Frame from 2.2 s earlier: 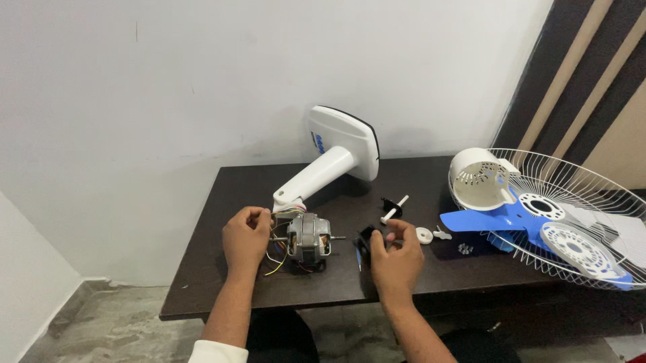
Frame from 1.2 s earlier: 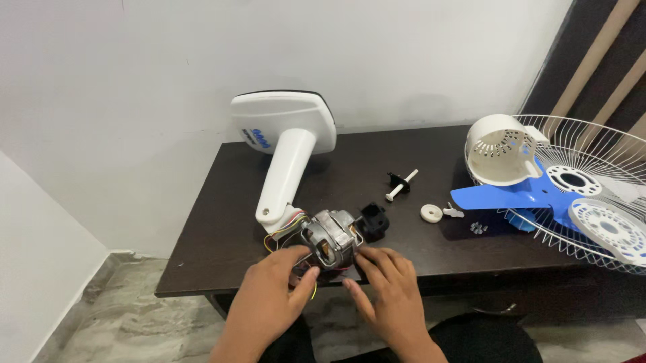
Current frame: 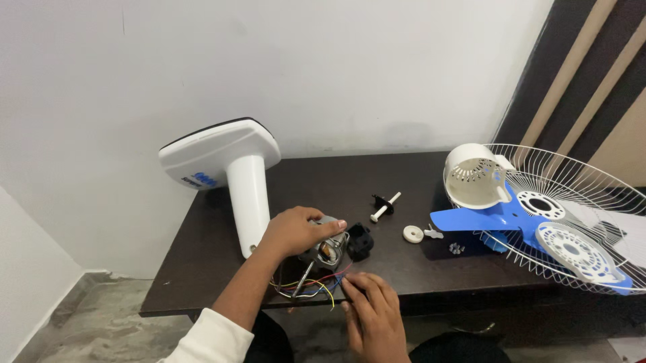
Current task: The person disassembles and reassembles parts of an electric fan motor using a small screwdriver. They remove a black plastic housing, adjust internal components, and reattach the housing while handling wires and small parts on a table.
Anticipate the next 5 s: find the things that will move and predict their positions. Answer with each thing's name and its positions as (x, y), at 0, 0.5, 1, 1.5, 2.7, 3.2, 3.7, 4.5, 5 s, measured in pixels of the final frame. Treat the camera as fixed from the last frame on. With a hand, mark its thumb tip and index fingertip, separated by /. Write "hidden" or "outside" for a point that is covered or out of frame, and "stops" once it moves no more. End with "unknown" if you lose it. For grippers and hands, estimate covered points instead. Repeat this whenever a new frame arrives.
metal fan motor with wires: (326, 247) (328, 233) (344, 213) stops
white fan base and stand: (238, 171) (232, 172) (224, 174) stops
small blue screwdriver: (341, 279) (353, 244) (363, 212) stops
left hand: (346, 226)/(320, 221) (345, 207)/(322, 210) (353, 184)/(332, 197) (348, 182)/(335, 200) (346, 181)/(343, 187) (350, 185)/(343, 193) (358, 204)/(348, 187) (358, 200)/(349, 194) (355, 199)/(356, 190)
right hand: (346, 305)/(345, 282) (363, 291)/(364, 280) (370, 217)/(370, 216) (371, 228)/(363, 229) (364, 229)/(361, 230) (366, 226)/(362, 226) (370, 224)/(365, 228) (365, 222)/(366, 228) (362, 223)/(364, 217)

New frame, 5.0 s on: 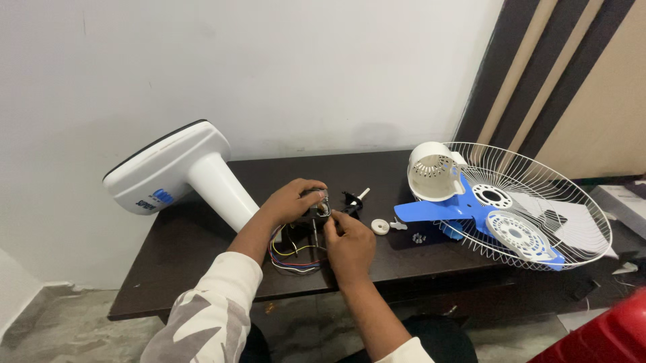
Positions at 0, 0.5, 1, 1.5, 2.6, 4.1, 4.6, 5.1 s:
right hand: (328, 217)/(330, 211) (330, 218)/(326, 203) (335, 216)/(331, 204) (339, 214)/(342, 204) (339, 213)/(336, 210) (334, 212)/(336, 211) (335, 215)/(336, 212) (325, 222)/(331, 220)

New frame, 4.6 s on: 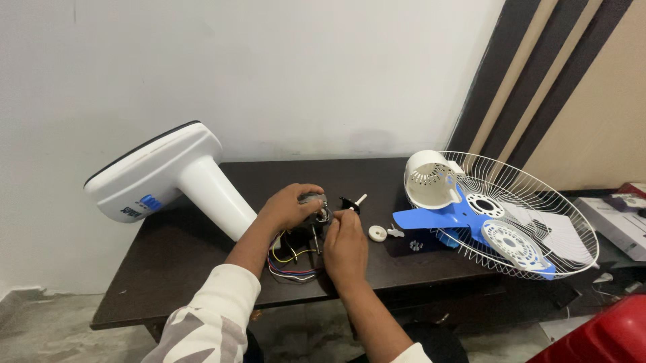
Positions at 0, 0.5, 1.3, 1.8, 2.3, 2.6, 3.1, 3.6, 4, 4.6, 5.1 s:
small blue screwdriver: (328, 215) (327, 218) (321, 217) (323, 218) (324, 217) (327, 215) (325, 219) (326, 226) (326, 230) (324, 219) (326, 227)
left hand: (320, 205)/(320, 192) (319, 204)/(320, 193) (315, 209)/(320, 193) (317, 223)/(322, 192) (319, 222)/(323, 193) (318, 221)/(321, 193) (318, 223)/(322, 194) (321, 232)/(322, 194) (321, 246)/(325, 194) (322, 254)/(326, 193) (331, 252)/(326, 194)
right hand: (335, 220)/(336, 217) (325, 227)/(330, 225) (317, 226)/(319, 227) (323, 225)/(322, 228) (325, 225)/(322, 227) (330, 223)/(326, 224) (329, 224)/(324, 224) (330, 224)/(327, 226) (329, 224)/(328, 227) (327, 221)/(329, 226) (331, 216)/(327, 223)

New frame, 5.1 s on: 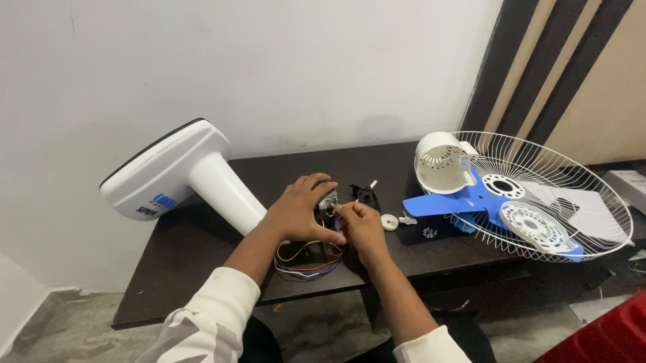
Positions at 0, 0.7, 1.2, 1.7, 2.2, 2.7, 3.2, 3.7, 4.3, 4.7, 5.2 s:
small blue screwdriver: (336, 218) (335, 217) (336, 220) (339, 222) (340, 213) (339, 203) (339, 202) (338, 204) (337, 205) (339, 209) (357, 188)
left hand: (342, 244)/(334, 185) (342, 240)/(333, 182) (343, 246)/(331, 181) (345, 242)/(330, 181) (346, 238)/(329, 181) (344, 236)/(329, 181) (329, 218)/(329, 182) (330, 215)/(328, 182) (330, 214)/(328, 182) (330, 214)/(328, 181) (323, 210)/(326, 174)
right hand: (340, 206)/(337, 214) (338, 207)/(337, 211) (336, 206)/(336, 209) (341, 204)/(337, 208) (342, 205)/(339, 205) (341, 207)/(341, 208) (349, 207)/(339, 203) (341, 208)/(339, 212) (341, 209)/(338, 212) (338, 210)/(341, 206) (332, 196)/(337, 201)

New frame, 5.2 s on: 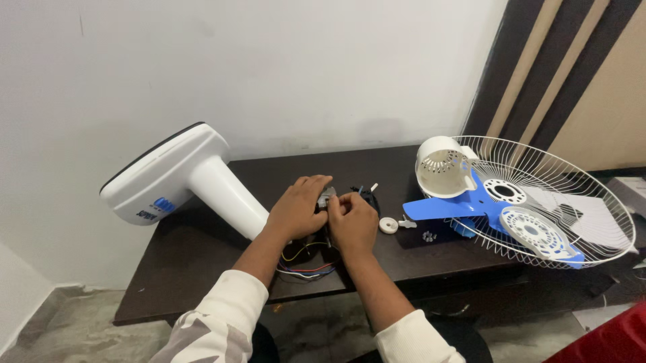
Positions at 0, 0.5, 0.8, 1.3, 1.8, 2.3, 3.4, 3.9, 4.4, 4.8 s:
small blue screwdriver: (359, 191) (358, 188) (356, 191) (353, 191) (356, 190) (360, 189) (340, 195) (336, 206) stops
right hand: (335, 198)/(340, 203) (334, 198)/(337, 201) (332, 200)/(335, 202) (334, 200)/(335, 196) (333, 197)/(336, 200) (334, 198)/(337, 202) (345, 201)/(347, 201) (342, 210)/(336, 217) stops

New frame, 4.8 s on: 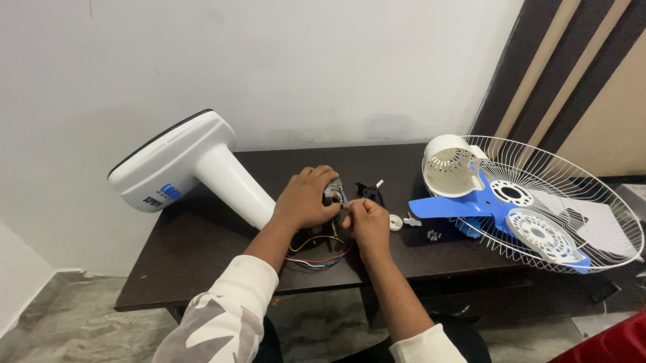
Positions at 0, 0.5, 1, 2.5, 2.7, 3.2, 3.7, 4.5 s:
left hand: (335, 206)/(336, 175) (336, 205)/(335, 175) (336, 205)/(334, 174) (338, 206)/(336, 177) (339, 208)/(336, 176) (335, 206)/(335, 175) (336, 207)/(335, 174) (344, 226)/(345, 173)
right hand: (352, 203)/(345, 209) (344, 204)/(345, 204) (350, 199)/(352, 195) (345, 205)/(347, 201) (346, 205)/(345, 199) (339, 206)/(342, 200) (343, 205)/(343, 202) (347, 198)/(346, 202)

